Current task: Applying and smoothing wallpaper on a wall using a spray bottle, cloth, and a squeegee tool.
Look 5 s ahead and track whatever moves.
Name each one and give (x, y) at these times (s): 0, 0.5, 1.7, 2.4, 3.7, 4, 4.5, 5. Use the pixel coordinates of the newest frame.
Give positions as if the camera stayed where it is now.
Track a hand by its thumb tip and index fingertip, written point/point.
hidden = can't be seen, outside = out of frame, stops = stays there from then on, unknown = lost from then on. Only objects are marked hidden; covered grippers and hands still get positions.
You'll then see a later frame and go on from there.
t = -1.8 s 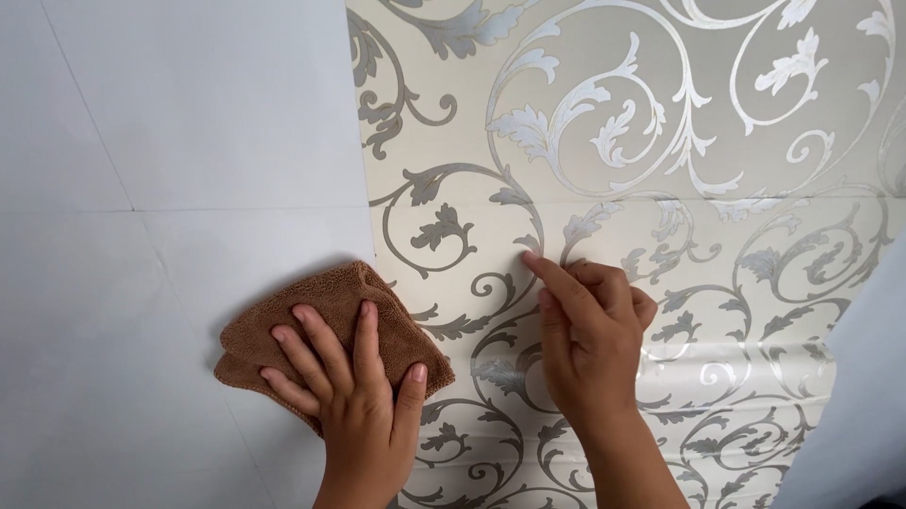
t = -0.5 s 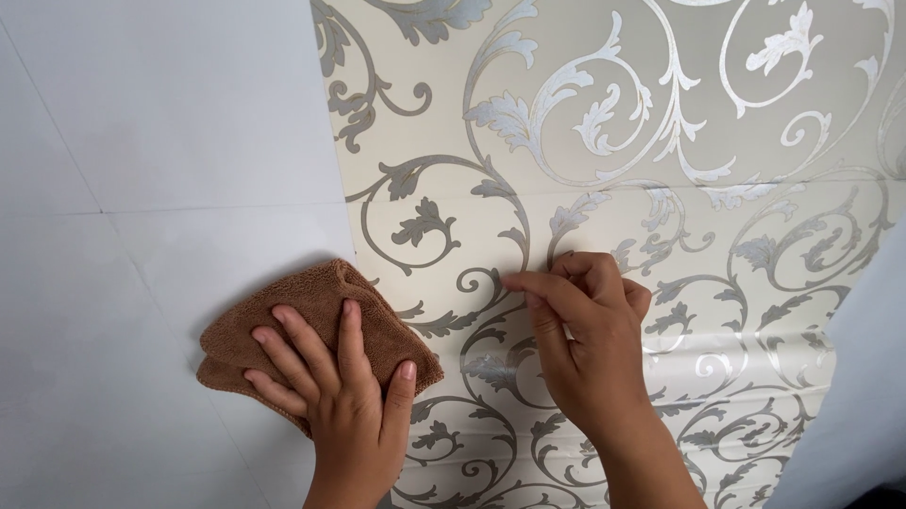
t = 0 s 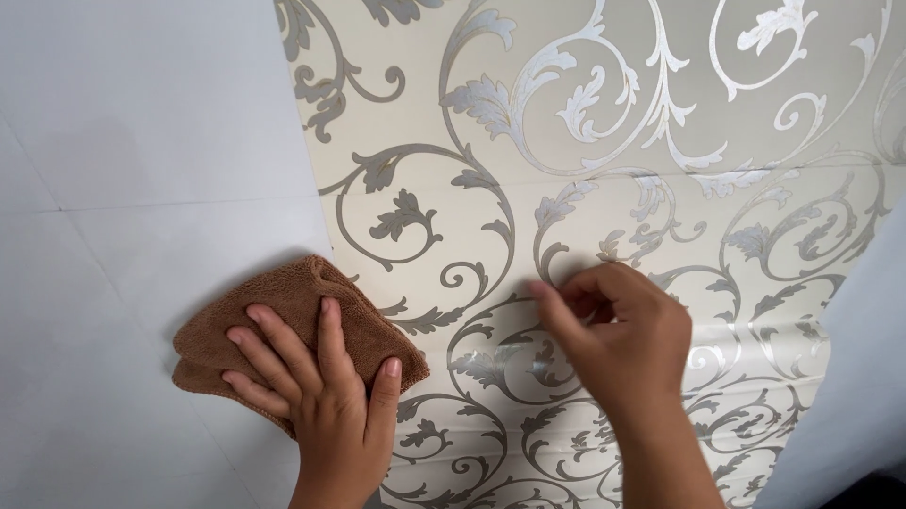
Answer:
right hand: (530, 285)/(565, 312) (536, 261)/(565, 313) (562, 287)/(536, 272) (519, 302)/(489, 281) (509, 311)/(477, 295) (510, 314)/(475, 308) (499, 318)/(466, 307) (499, 329)/(466, 319)

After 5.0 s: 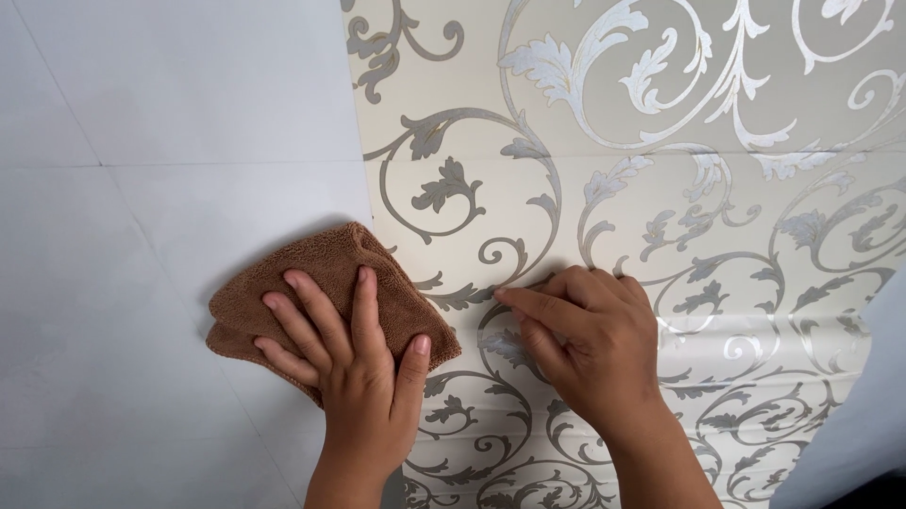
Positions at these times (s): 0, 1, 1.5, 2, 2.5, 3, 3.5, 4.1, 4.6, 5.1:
brown microfiber cloth: (333, 311) (335, 311) (336, 311) (336, 310) (335, 310) (353, 316) outside hidden hidden hidden
left hand: (418, 337)/(361, 272) (422, 336)/(363, 272) (421, 338)/(365, 272) (423, 338)/(367, 272) (424, 333)/(367, 272) (369, 363)/(357, 327) outside unknown
right hand: (535, 308)/(503, 296) (511, 321)/(490, 318) (524, 315)/(495, 308) (505, 324)/(483, 312) (504, 339)/(483, 325) (658, 305)/(636, 293) outside unknown

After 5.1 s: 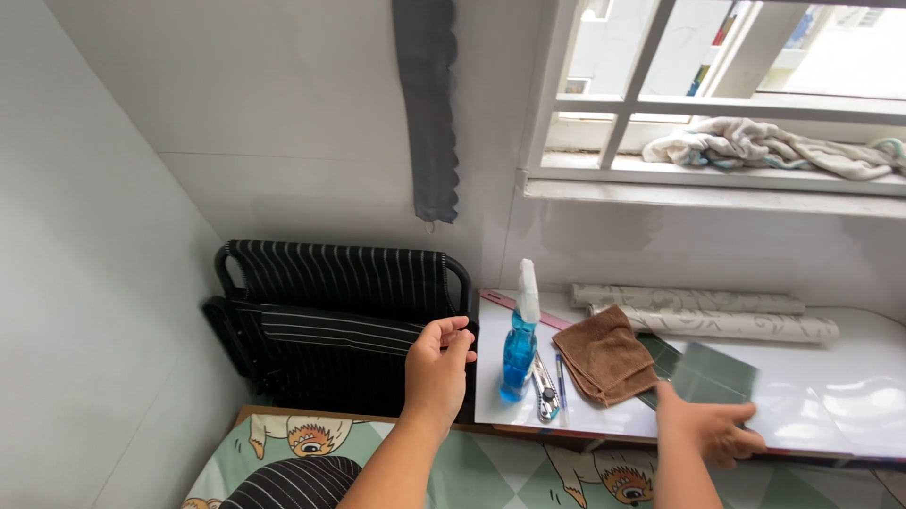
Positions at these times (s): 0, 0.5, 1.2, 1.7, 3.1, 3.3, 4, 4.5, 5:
dark green gridded squeegee card: (708, 387) (24, 342) hidden hidden hidden hidden hidden hidden hidden
left hand: (464, 333)/(470, 322) outside unknown
right hand: (658, 384)/(746, 414) (88, 472)/(143, 264) unknown

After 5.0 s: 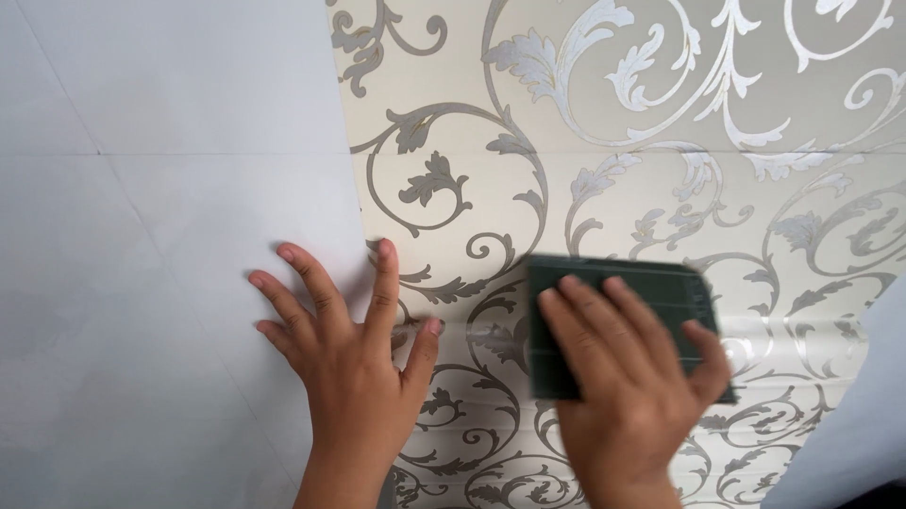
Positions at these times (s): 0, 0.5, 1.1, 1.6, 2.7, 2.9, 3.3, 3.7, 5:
dark green gridded squeegee card: (626, 329) (626, 340) (639, 330) (634, 333) (627, 310) (619, 305) (641, 276) (611, 339) (608, 336)
right hand: (580, 321)/(549, 297) (573, 321)/(547, 295) (624, 348)/(562, 290) (611, 352)/(558, 290) (608, 347)/(553, 259) (596, 335)/(546, 254) (619, 307)/(562, 223) (557, 330)/(530, 307) (573, 320)/(537, 302)

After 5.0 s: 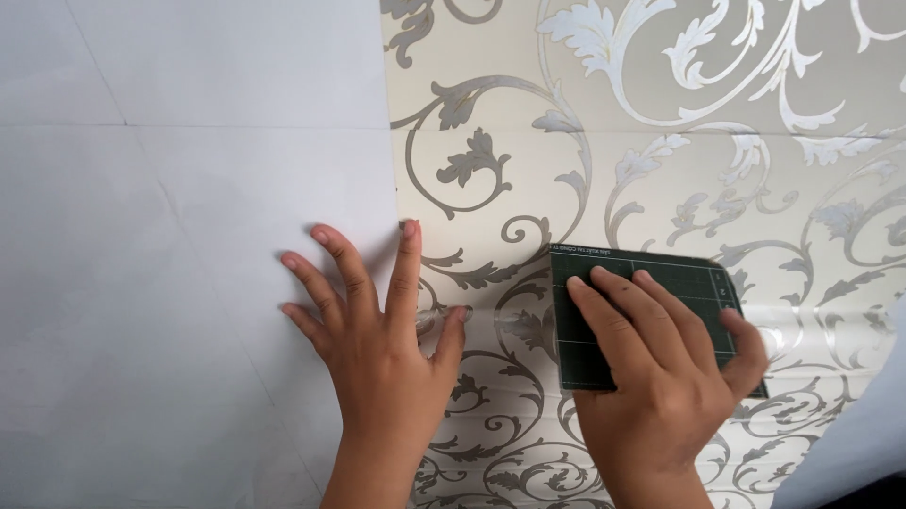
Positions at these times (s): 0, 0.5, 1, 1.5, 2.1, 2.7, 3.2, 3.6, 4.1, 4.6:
dark green gridded squeegee card: (651, 321) (541, 358) (603, 350) (819, 301) (814, 303) (867, 315) outside outside outside outside
left hand: (458, 306)/(409, 226) (423, 299)/(377, 237) (404, 301)/(381, 244) (474, 305)/(434, 241) (570, 342)/(534, 273) (576, 318)/(530, 229) (594, 323)/(552, 262) (498, 332)/(478, 293) (528, 394)/(511, 328) (530, 328)/(528, 238)
right hand: (614, 305)/(575, 286) (491, 352)/(459, 333) (549, 349)/(520, 308) (761, 294)/(770, 258) (751, 298)/(762, 259) (805, 302)/(789, 276) outside outside outside outside

